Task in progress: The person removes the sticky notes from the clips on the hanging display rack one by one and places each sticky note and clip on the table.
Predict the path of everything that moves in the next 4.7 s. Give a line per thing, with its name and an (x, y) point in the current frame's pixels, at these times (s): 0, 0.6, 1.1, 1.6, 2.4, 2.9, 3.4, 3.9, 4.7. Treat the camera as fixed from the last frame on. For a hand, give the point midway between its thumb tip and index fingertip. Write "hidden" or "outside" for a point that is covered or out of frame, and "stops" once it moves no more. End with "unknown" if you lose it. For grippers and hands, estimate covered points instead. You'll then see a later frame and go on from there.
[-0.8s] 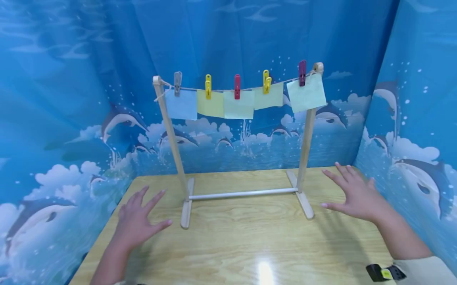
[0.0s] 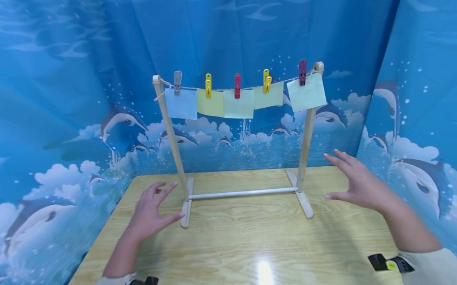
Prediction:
left hand: (180, 198) (190, 193) (201, 186) (217, 178) (232, 166) (244, 160) (258, 153) (271, 147) (288, 134)
right hand: (325, 176) (328, 163) (329, 152) (328, 136) (329, 109) (332, 91) (329, 79) (320, 70) (310, 56)

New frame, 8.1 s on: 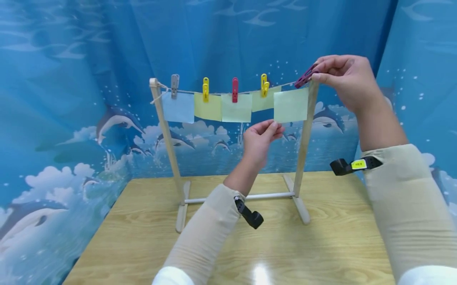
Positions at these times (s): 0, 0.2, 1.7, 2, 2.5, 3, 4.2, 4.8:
light green sticky note: (291, 106) (288, 107) (262, 139) (259, 145) (248, 152) (235, 164) (192, 185) (168, 195)
purple clip: (306, 77) (306, 80) (309, 123) (305, 133) (300, 146) (303, 160) (324, 176) (335, 183)
left hand: (278, 121) (275, 122) (250, 150) (245, 155) (234, 162) (222, 174) (179, 192) (154, 201)
right hand: (314, 73) (314, 76) (317, 120) (313, 132) (309, 147) (311, 162) (330, 179) (338, 187)

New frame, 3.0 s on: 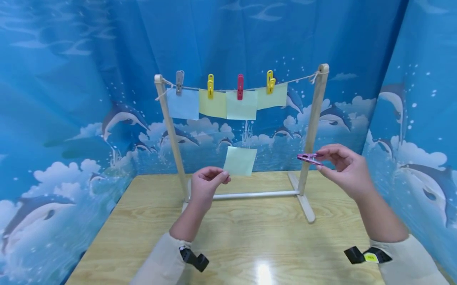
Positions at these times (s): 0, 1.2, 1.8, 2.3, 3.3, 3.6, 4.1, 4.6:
light green sticky note: (240, 162) (195, 182) (171, 192) (158, 196) (166, 197) (166, 196) (170, 195) (172, 198)
purple clip: (309, 158) (329, 175) (341, 183) (339, 187) (332, 192) (327, 193) (330, 193) (326, 197)
left hand: (226, 171) (183, 189) (158, 198) (147, 203) (155, 203) (156, 201) stops
right hand: (318, 161) (336, 178) (345, 186) (343, 192) (336, 197) (332, 198) (334, 198) (332, 201)

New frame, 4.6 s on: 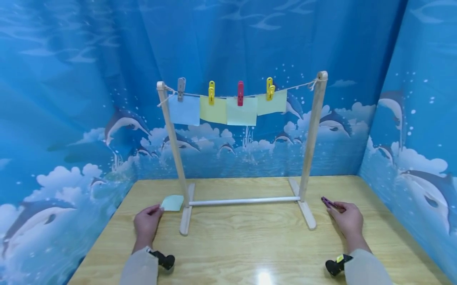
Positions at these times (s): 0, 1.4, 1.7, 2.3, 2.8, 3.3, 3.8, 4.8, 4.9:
left hand: (159, 207) (168, 202) (174, 202) (189, 196) (202, 188) (217, 178) (232, 166) (252, 141) (255, 138)
right hand: (333, 207) (331, 195) (324, 192) (315, 182) (314, 169) (311, 157) (303, 135) (287, 94) (285, 90)

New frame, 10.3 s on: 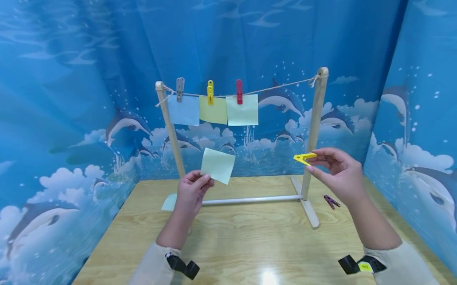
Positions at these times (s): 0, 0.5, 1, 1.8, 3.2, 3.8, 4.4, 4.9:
light green sticky note: (218, 165) (206, 173) (195, 183) (175, 199) (168, 212) (173, 216) stops
yellow clip: (305, 158) (314, 169) (320, 180) (331, 196) (331, 209) (329, 213) stops
left hand: (208, 173) (195, 180) (183, 190) (163, 205) (156, 220) (162, 222) (161, 221) (166, 213)
right hand: (310, 160) (319, 172) (325, 183) (333, 198) (335, 214) (334, 217) (334, 214) (332, 207)

